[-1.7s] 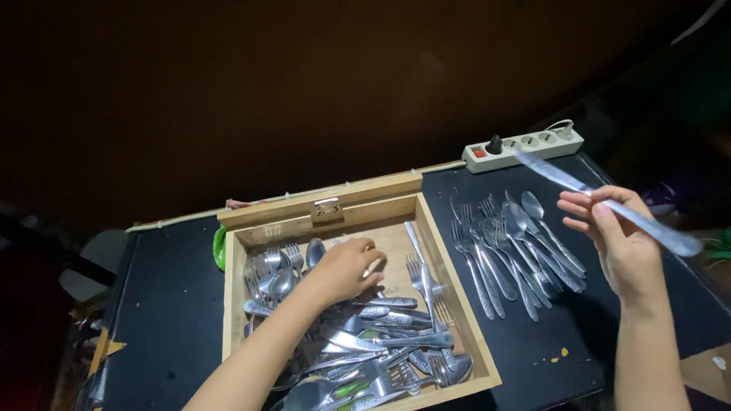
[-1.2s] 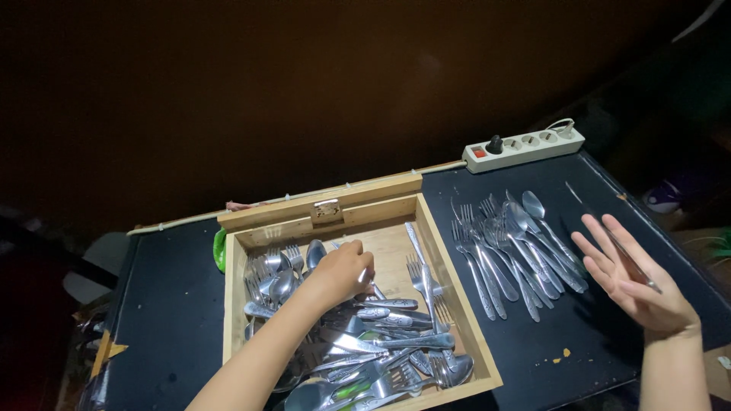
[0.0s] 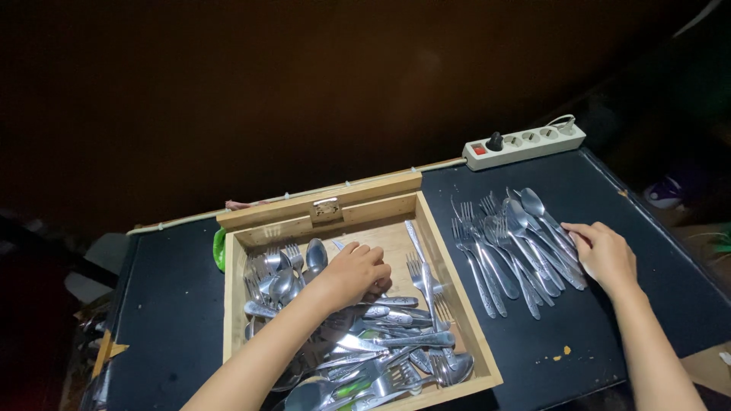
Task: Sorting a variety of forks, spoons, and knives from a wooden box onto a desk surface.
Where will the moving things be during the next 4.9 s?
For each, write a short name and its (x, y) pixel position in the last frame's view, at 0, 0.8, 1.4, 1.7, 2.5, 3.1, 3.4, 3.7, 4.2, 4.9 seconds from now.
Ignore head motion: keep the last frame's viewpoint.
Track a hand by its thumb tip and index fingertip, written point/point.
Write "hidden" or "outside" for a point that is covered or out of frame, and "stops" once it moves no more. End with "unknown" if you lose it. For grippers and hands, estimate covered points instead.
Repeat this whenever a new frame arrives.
steel table knife: hidden (365, 260) (391, 236) (582, 150) (561, 229) (558, 237) stops
steel fork: hidden hidden hidden hidden (392, 311) (388, 311) (384, 302) (384, 267) (423, 244) (502, 225)
left hand: (375, 287)/(377, 283) (375, 276)/(386, 268) (391, 250)/(398, 228) (395, 262)/(401, 256) (397, 289)/(395, 285) (392, 314)/(385, 301) (391, 314)/(384, 301) (398, 275)/(389, 279) (398, 272)/(389, 269) (384, 256)/(385, 256)
right hand: (575, 234)/(567, 227) (394, 297)/(395, 266) (414, 251)/(408, 256) (590, 193)/(598, 174) (582, 226)/(577, 217) (573, 226)/(572, 216) (570, 207)/(564, 199) (453, 234)/(440, 222) (463, 229)/(451, 225) (509, 239)/(507, 230)

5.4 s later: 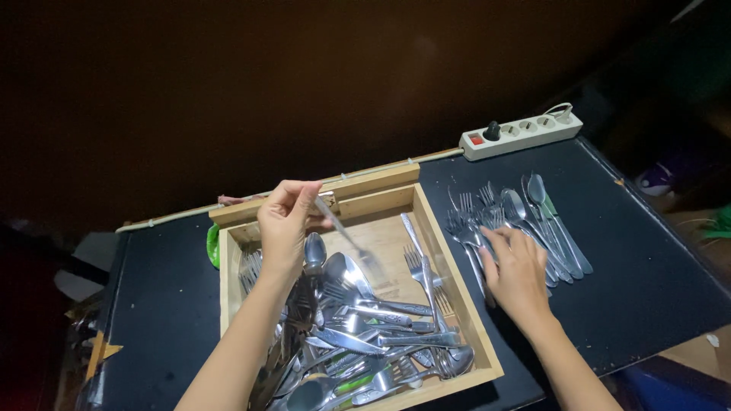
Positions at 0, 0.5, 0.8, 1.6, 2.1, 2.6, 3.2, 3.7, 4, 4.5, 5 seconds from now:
steel fork: (340, 228) (402, 214) (535, 230) hidden hidden hidden hidden hidden hidden hidden hidden
steel spoon: hidden hidden hidden (326, 278) (354, 256) (522, 236) (470, 257) stops
serrated steel knife: hidden hidden hidden hidden hidden hidden hidden (343, 256) (349, 246) (371, 224) (554, 181)
left hand: (314, 188)/(322, 191) (337, 193)/(351, 201) (348, 202)/(367, 202) (268, 172)/(291, 179) (327, 247)/(320, 235) (348, 265)/(357, 257) (352, 271)/(356, 265) (345, 262)/(354, 258) (341, 249)/(348, 241) (350, 221)/(353, 211) (383, 243)/(390, 232)
right hand: (483, 252)/(486, 229) (475, 222)/(457, 210) (548, 176)/(531, 184) (364, 251)/(354, 242) (381, 228)/(389, 220) (512, 174)/(502, 182) (463, 194)/(459, 191) (459, 197)/(453, 197) (443, 207)/(438, 204) (392, 248)/(386, 246) (574, 197)/(568, 186)

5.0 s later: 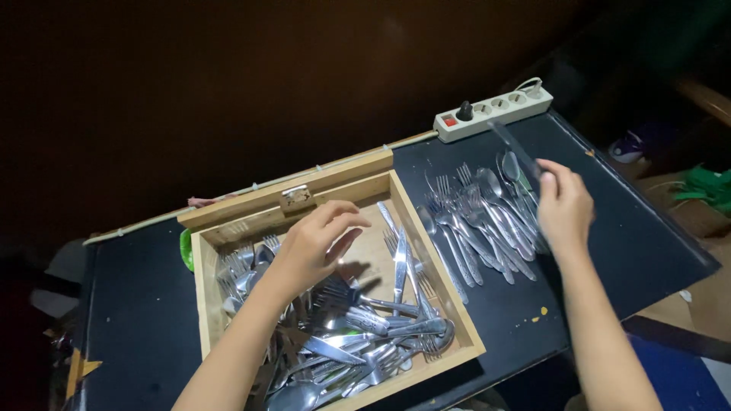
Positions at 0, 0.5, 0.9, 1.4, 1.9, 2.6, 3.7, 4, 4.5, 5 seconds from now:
steel spoon: (441, 244) (441, 244) (433, 227) (432, 203) (431, 209) stops
serrated steel knife: (525, 160) (535, 204) stops
steel table knife: (400, 268) (400, 268) (400, 268) (402, 255) (394, 246) (395, 274) (445, 222) (442, 231) stops
steel utensil with patterned handle: hidden hidden hidden hidden hidden hidden (390, 307) (384, 305) (367, 281) (376, 235)
left hand: (355, 235)/(362, 224) (360, 252)/(363, 242) (389, 289)/(401, 258) (395, 276)/(410, 267) (379, 263)/(389, 254) (399, 287)/(381, 284) (391, 302)/(383, 280) (384, 324)/(378, 299) (382, 292)/(379, 282) (362, 240)/(355, 235)
right hand: (546, 174)/(540, 164) (549, 207)/(541, 198) (438, 265)/(430, 225) (443, 220)/(435, 193) (418, 239)/(406, 228) (389, 250)/(400, 214) (461, 245)/(454, 226) (463, 255)/(446, 226) (440, 225)/(436, 212) (419, 238)/(414, 234)

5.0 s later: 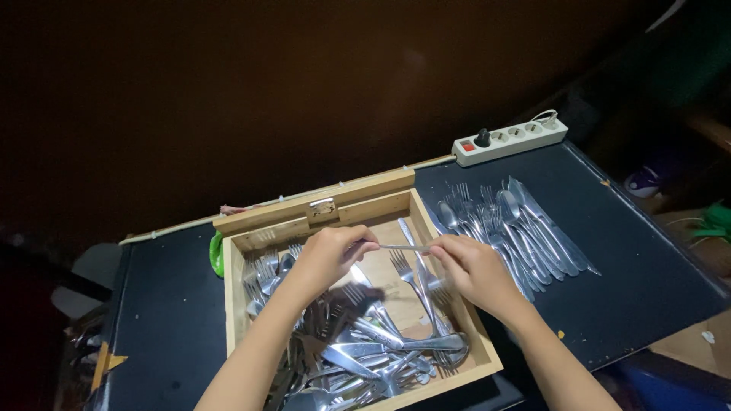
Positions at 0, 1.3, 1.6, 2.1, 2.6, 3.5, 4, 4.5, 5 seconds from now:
steel fork: (413, 288) (398, 263) (411, 244) (500, 227) (488, 217) hidden hidden hidden hidden
steel fork: hidden hidden hidden (428, 344) (409, 321) (411, 251) (509, 210) (496, 224) (505, 221)
steel table knife: hidden hidden hidden (437, 348) (417, 320) (384, 274) (391, 282) (394, 285) (405, 275)
left hand: (380, 252)/(373, 247) (375, 231)/(371, 234) (363, 218)/(359, 207) (428, 372)/(438, 327) (425, 332)/(424, 315) (412, 264)/(411, 255) (417, 275)/(409, 268) (421, 278)/(412, 278) (417, 277)/(410, 275)
right hand: (435, 253)/(431, 249) (429, 243)/(422, 229) (400, 240)/(393, 241) (494, 221)/(502, 210) (483, 221)/(492, 206) (432, 250)/(432, 243) (496, 198)/(503, 178) (483, 234)/(483, 202) (416, 262)/(416, 258)

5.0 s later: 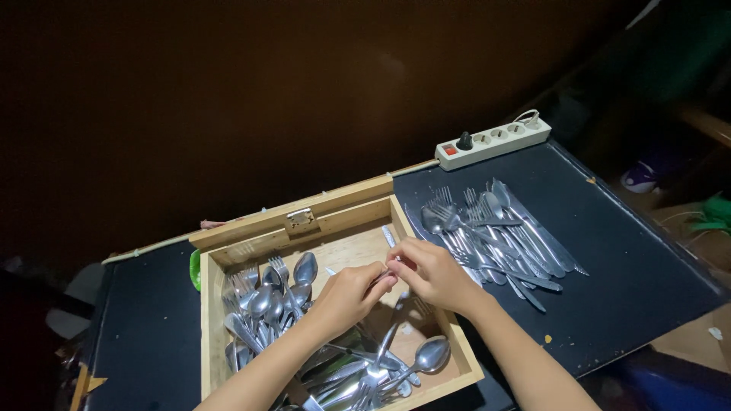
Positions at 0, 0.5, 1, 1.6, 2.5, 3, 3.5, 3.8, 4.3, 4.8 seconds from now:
steel table knife: (377, 281) (415, 251) (543, 184) (544, 204) (552, 213) stops
steel fork: (406, 272) (406, 272) (406, 272) (406, 272) (391, 266) (524, 203) (524, 210) hidden hidden hidden
steel fork: (385, 345) (385, 345) (385, 345) (385, 345) (385, 345) (385, 345) (395, 330) (397, 339) (398, 289) (478, 245)
steel fork: hidden hidden hidden hidden hidden hidden hidden (386, 352) (371, 306) (381, 285)
left hand: (393, 282)/(388, 280) (389, 275)/(377, 290) (394, 285)/(389, 278) (361, 298)/(385, 271) (419, 345)/(446, 344) (376, 292)/(370, 261) (407, 342)/(394, 306) (415, 341)/(400, 332) (408, 291)/(399, 291) (398, 281)/(395, 289)
right hand: (392, 267)/(393, 262) (455, 206)/(448, 217) (572, 189)/(571, 203) (553, 219)/(559, 211) (401, 263)/(385, 270) (520, 206)/(520, 184) (518, 217)/(518, 193) (476, 206)/(468, 188) (407, 257)/(408, 257) (531, 188)/(539, 166)

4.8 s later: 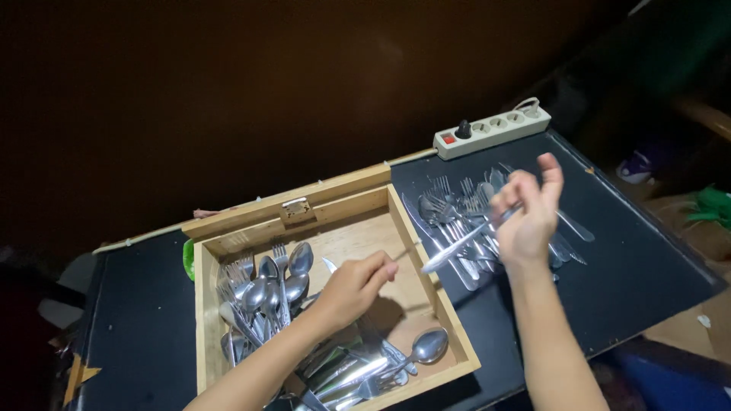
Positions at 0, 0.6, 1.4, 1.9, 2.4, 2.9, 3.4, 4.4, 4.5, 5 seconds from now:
steel fork: (474, 234) (443, 241) (446, 269) stops
steel fork: (377, 274) (371, 265) (441, 217) (541, 173) (559, 219) hidden hidden hidden hidden hidden
steel fork: hidden hidden hidden hidden hidden (373, 264) (538, 175) (517, 206) stops
left hand: (394, 270)/(390, 279) (381, 257)/(381, 271) (386, 260)/(388, 249) (354, 242)/(350, 260) (354, 257)/(350, 270) (426, 362)/(407, 356) (390, 289)/(384, 271) (204, 182)/(227, 190) (206, 184)/(231, 190) (228, 188)/(250, 197)
right hand: (527, 177)/(536, 156) (414, 185)/(398, 176) (454, 189)/(437, 207) (569, 158)/(574, 153) (568, 204)/(557, 205) (371, 259)/(354, 271) (530, 164)/(528, 163) (306, 369)/(276, 346) (295, 398)/(258, 374) outside/(258, 384)

